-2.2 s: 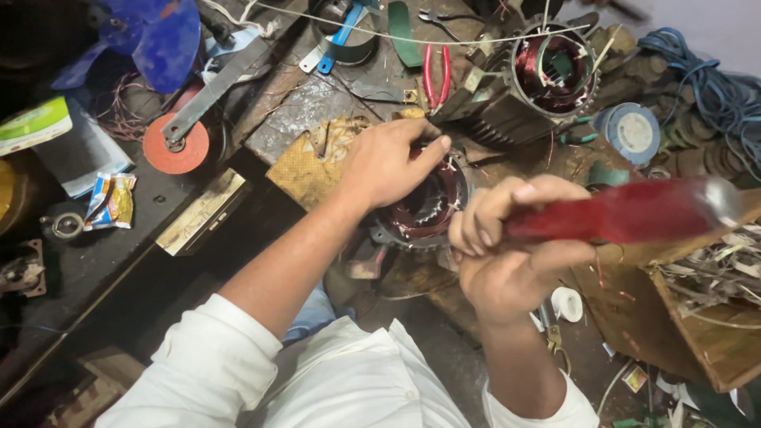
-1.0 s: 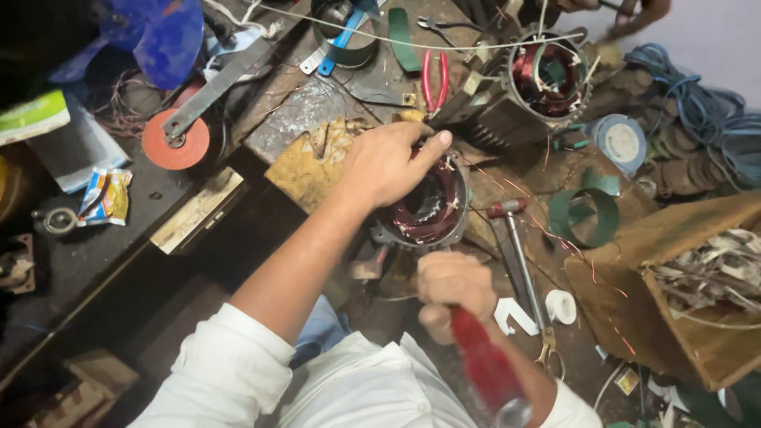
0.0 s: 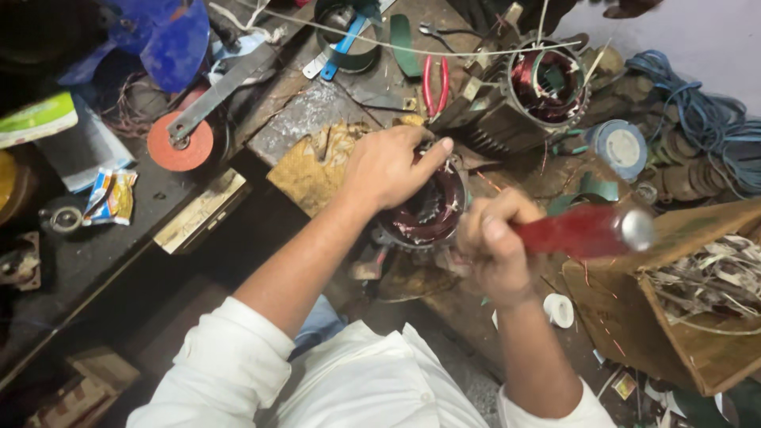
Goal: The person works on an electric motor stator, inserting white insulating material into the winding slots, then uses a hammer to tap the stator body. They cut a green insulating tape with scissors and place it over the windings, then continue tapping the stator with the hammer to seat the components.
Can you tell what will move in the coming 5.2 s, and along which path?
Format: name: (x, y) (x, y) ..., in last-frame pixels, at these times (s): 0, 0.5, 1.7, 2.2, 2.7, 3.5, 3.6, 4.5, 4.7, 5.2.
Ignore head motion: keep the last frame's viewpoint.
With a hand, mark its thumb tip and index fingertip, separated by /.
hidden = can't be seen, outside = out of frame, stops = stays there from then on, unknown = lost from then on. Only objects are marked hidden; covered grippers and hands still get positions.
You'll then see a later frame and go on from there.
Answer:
red-handled screwdriver: (535, 235) (545, 346) (556, 226) (574, 281) (588, 218) (558, 172) (581, 219) (338, 153) (378, 220) (529, 336)
left hand: (450, 146)/(427, 142) (451, 147)/(431, 145) (460, 159)/(439, 146) (458, 157)/(438, 148) (455, 159)/(435, 148) (456, 160)/(437, 153) (459, 158)/(440, 150) (432, 122)/(444, 119) (432, 122)/(435, 143) (429, 119)/(423, 129)
right hand: (491, 226)/(490, 235) (536, 307)/(516, 321) (526, 203)/(509, 227) (555, 245)/(533, 264) (560, 183)/(546, 212) (531, 153)/(522, 179) (563, 182)/(544, 215) (323, 170)/(334, 152) (344, 222)/(367, 191) (520, 321)/(491, 321)

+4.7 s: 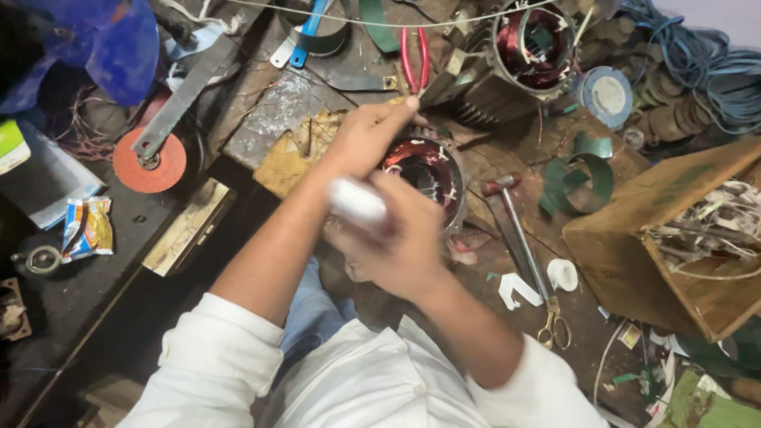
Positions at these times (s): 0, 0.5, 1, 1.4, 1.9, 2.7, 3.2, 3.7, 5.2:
motor stator with copper windings: (424, 178) (411, 186) (418, 189) (425, 186) (420, 185) (380, 188) (428, 181) stops
red-handled screwdriver: (375, 220) (542, 318) (497, 335) (557, 290) (551, 285) (517, 257) (578, 195) (561, 151) (570, 163)
left hand: (418, 104)/(422, 124) (413, 101)/(408, 110) (397, 130)/(380, 115) (425, 262)/(418, 202) (419, 254)/(420, 213) (393, 259)/(377, 223) (439, 240)/(438, 221) (406, 232)/(427, 218) (418, 174)/(400, 144)
right hand: (339, 226)/(359, 192) (533, 306)/(502, 306) (482, 325)/(466, 320) (532, 259)/(512, 280) (533, 255)/(517, 279) (483, 234)/(477, 264) (540, 178)/(537, 211) (512, 147)/(518, 181) (607, 181)/(563, 163)

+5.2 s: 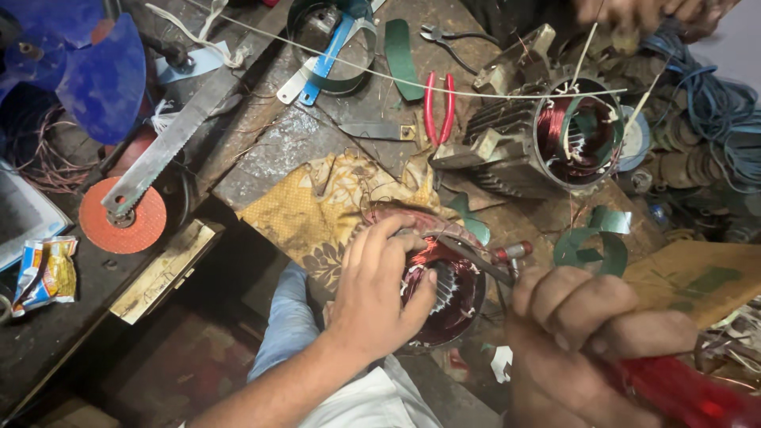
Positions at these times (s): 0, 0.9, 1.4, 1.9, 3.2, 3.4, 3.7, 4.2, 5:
red-handled screwdriver: (618, 363) (659, 329) (559, 109) (606, 177) (593, 147) (503, 82) (616, 222) (623, 279) (632, 351)
left hand: (428, 275)/(413, 237) (428, 280)/(415, 242) (426, 281)/(414, 240) (428, 280)/(402, 222) (425, 291)/(404, 241) (420, 292)/(403, 246) (420, 292)/(397, 244) (413, 289)/(394, 245) (422, 280)/(404, 244)
right hand: (666, 422)/(606, 349) (686, 334)/(608, 299) (652, 70)/(556, 129) (663, 167)/(573, 183) (658, 128)/(558, 164) (570, 11)/(506, 84) (672, 204)/(601, 211) (634, 261)/(577, 280) (646, 327)/(595, 319)

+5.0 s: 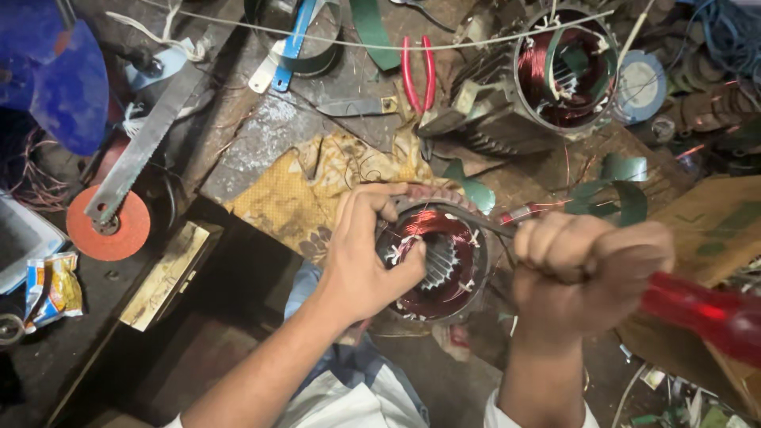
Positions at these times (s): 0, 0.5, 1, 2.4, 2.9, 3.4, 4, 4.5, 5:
motor stator with copper windings: (432, 256) (433, 259) (436, 260) (435, 262) (441, 269) (431, 271) (432, 267) (436, 275) (437, 276)
red-handled screwdriver: (648, 291) (579, 373) (666, 358) hidden (580, 287) (562, 242) stops
left hand: (416, 248)/(390, 211) (421, 254)/(398, 206) (417, 252)/(390, 215) (387, 215)/(372, 192) (418, 246)/(392, 224) (357, 351)/(349, 343) (380, 280)/(384, 246) (410, 370)/(382, 337) (357, 292)/(353, 258)
right hand: (660, 262)/(604, 264) (555, 326)/(527, 324) (728, 383)/(678, 359) (751, 412)/(735, 397) (564, 297)/(580, 288) (526, 287)/(543, 267) (460, 322)/(466, 300) (369, 359)/(380, 321) outside/(462, 412)

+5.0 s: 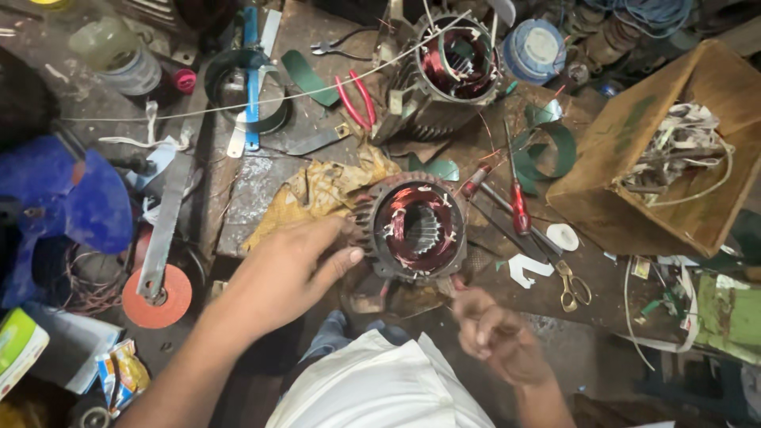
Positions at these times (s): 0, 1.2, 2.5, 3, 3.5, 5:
long green insulating strip: (543, 152) (543, 152) (543, 152) (543, 152) (549, 153) (521, 165)
left hand: (362, 259)/(351, 239) (378, 255)/(401, 243) (407, 290)/(385, 251) (400, 289)/(394, 249) (406, 279)/(389, 250) (383, 269)/(392, 250)
right hand: (496, 336)/(479, 331) (449, 242)/(442, 232) (442, 289)/(428, 269) (462, 290)/(450, 277) (533, 161)/(537, 149) (430, 271)/(418, 253)

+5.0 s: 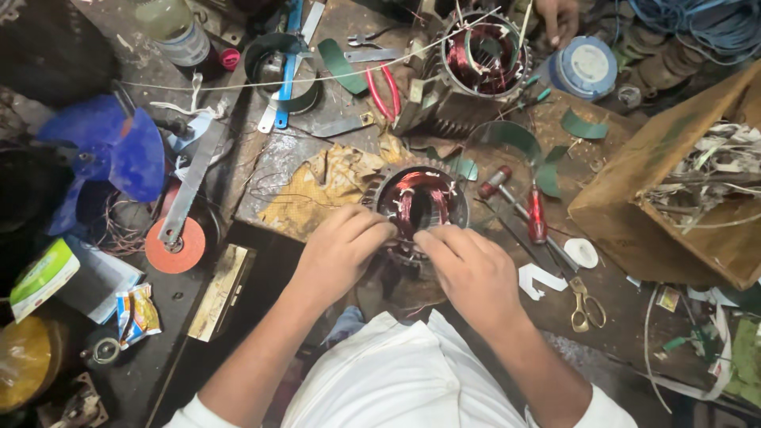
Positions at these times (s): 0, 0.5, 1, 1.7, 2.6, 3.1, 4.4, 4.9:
long green insulating strip: (511, 134) (511, 134) (573, 196) (671, 262) (642, 265) (641, 263) (570, 245) (574, 220)
brass-handled scissors: (577, 287) (577, 287) (577, 287) (577, 287) hidden hidden (562, 292) (562, 311)
left hand: (384, 249)/(394, 230) (380, 250)/(396, 232) (423, 244)/(448, 234) (559, 270)/(536, 264) (527, 230)/(530, 214) (527, 238)/(519, 221) (528, 223)/(523, 238) (539, 203)/(527, 209)
right hand: (431, 257)/(420, 237) (504, 235)/(490, 213) (535, 255)/(523, 242) (594, 252)/(628, 226) (611, 241)/(597, 226) (581, 245)/(576, 253) (559, 313)/(575, 300) (546, 347)/(543, 346)

